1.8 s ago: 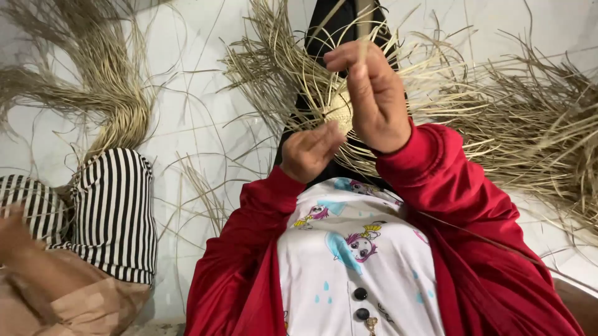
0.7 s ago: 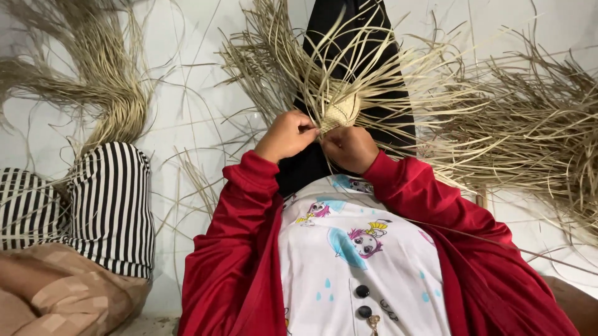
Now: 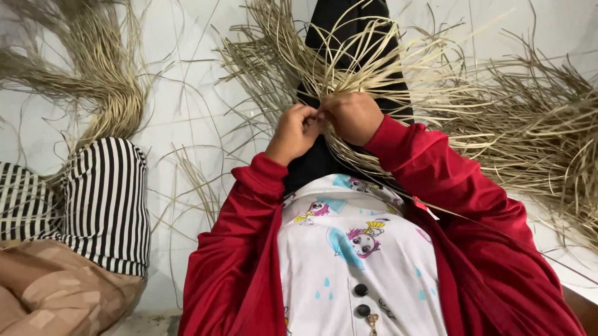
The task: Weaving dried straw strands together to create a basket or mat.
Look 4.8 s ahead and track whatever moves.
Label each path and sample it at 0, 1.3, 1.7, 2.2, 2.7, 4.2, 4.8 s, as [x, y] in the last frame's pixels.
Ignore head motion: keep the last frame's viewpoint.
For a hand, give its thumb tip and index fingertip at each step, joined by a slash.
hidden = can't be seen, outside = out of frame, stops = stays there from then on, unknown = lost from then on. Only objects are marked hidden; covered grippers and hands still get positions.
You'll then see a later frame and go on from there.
right hand: [321, 115]/[326, 113] [330, 119]/[333, 117] [384, 170]/[363, 165] [326, 119]/[327, 114] [389, 71]/[382, 72] [323, 123]/[323, 123] [325, 114]/[323, 112]

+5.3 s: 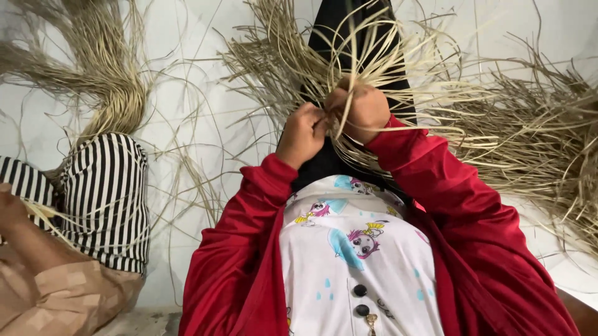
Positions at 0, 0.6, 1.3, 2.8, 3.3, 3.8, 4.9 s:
left hand: [326, 120]/[327, 124] [324, 120]/[322, 121] [328, 120]/[325, 109] [318, 121]/[316, 116] [318, 117]/[319, 119] [319, 117]/[318, 119] [315, 109]/[318, 109]
right hand: [328, 104]/[331, 109] [329, 152]/[332, 138] [328, 111]/[329, 106] [319, 109]/[319, 109] [324, 119]/[328, 116] [322, 120]/[327, 114] [330, 111]/[330, 111]

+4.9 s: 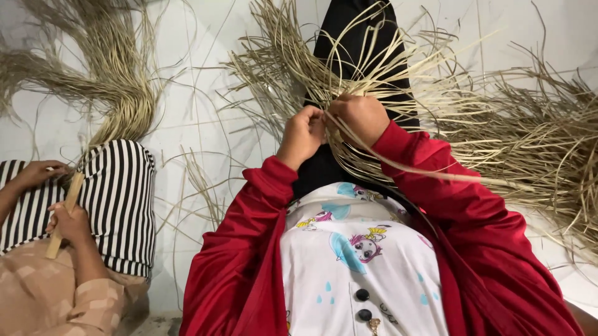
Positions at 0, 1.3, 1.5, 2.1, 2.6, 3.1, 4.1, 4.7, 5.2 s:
left hand: [320, 116]/[324, 116] [329, 128]/[324, 135] [332, 121]/[324, 121] [329, 111]/[324, 120] [338, 125]/[332, 122] [328, 129]/[331, 126] [322, 129]/[324, 130] [319, 140]/[323, 139] [323, 131]/[326, 134]
right hand: [335, 118]/[335, 118] [549, 173]/[479, 148] [350, 135]/[349, 138] [464, 88]/[422, 129] [321, 199]/[290, 126] [311, 95]/[314, 103] [328, 144]/[336, 125] [332, 133]/[326, 137] [337, 131]/[335, 131]

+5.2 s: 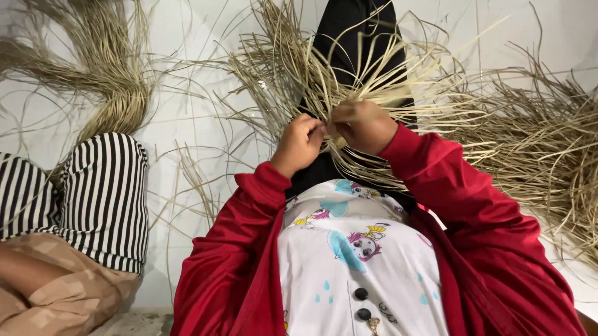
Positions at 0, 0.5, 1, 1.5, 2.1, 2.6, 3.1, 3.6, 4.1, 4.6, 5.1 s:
round woven straw piece with loose strands: [346, 119] [346, 119] [346, 117] [347, 115] [350, 114] [350, 106] [345, 112] [343, 110] [343, 108] [346, 113] [345, 104]
left hand: [323, 129]/[325, 131] [323, 129]/[326, 129] [325, 126]/[325, 128] [329, 119]/[328, 123] [334, 125]/[340, 123] [331, 115]/[332, 113] [329, 122]/[328, 122] [332, 117]/[324, 114] [326, 109]/[309, 80] [330, 109]/[326, 97] [318, 112]/[318, 107]
right hand: [337, 128]/[335, 129] [330, 122]/[327, 123] [331, 130]/[337, 135] [338, 120]/[340, 122] [342, 114]/[343, 110] [344, 133]/[340, 134] outside/[521, 174] [331, 112]/[329, 108] [376, 79]/[377, 89] [336, 88]/[340, 81] [332, 124]/[334, 137]

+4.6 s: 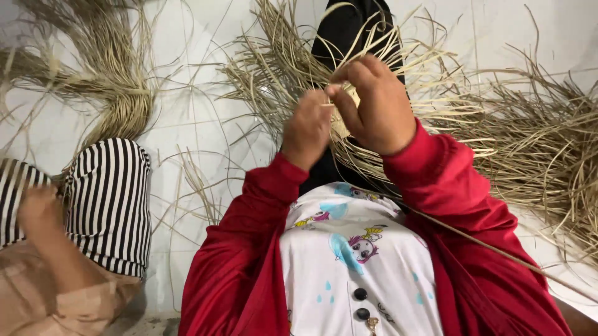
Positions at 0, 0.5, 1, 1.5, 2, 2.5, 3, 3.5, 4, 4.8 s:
left hand: [328, 110]/[325, 98] [317, 113]/[317, 109] [320, 137]/[315, 126] [318, 131]/[314, 122] [327, 132]/[325, 130] [321, 126]/[320, 122] [322, 119]/[320, 116] [316, 118]/[317, 117] [318, 119]/[321, 119] [323, 117]/[322, 114]
right hand: [333, 89]/[337, 82] [331, 125]/[333, 138] [337, 137]/[337, 147] [336, 140]/[337, 151] [336, 136]/[335, 150] [336, 128]/[332, 140] [328, 114]/[325, 110] [321, 107]/[321, 112] [334, 124]/[328, 113] [328, 114]/[328, 122]

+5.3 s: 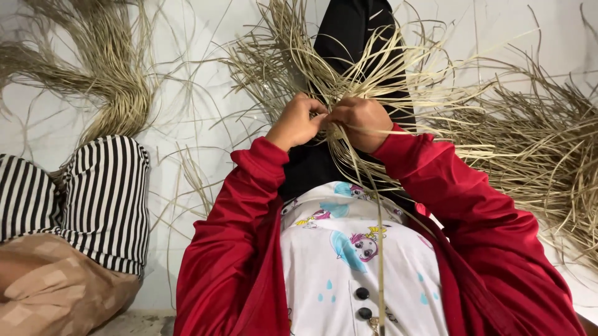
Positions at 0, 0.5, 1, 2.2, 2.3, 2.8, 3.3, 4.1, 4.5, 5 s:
round woven straw piece with loose strands: [348, 114] [347, 114] [346, 113] [347, 113] [347, 114] [350, 119] [347, 115] [345, 107] [342, 103] [346, 108]
left hand: [324, 116]/[324, 114] [322, 118]/[319, 123] [327, 114]/[327, 109] [332, 116]/[336, 117] [331, 115]/[330, 114] [332, 118]/[328, 116] [332, 120]/[324, 117] [351, 135]/[351, 130] [316, 107]/[312, 106] [320, 124]/[316, 123]
right hand: [329, 120]/[329, 122] [329, 122]/[330, 124] [331, 104]/[335, 103] [340, 109]/[338, 103] [342, 106]/[343, 102] [339, 132]/[341, 121] [333, 116]/[334, 112] [472, 61]/[404, 34] [332, 115]/[349, 123] [331, 137]/[329, 144]

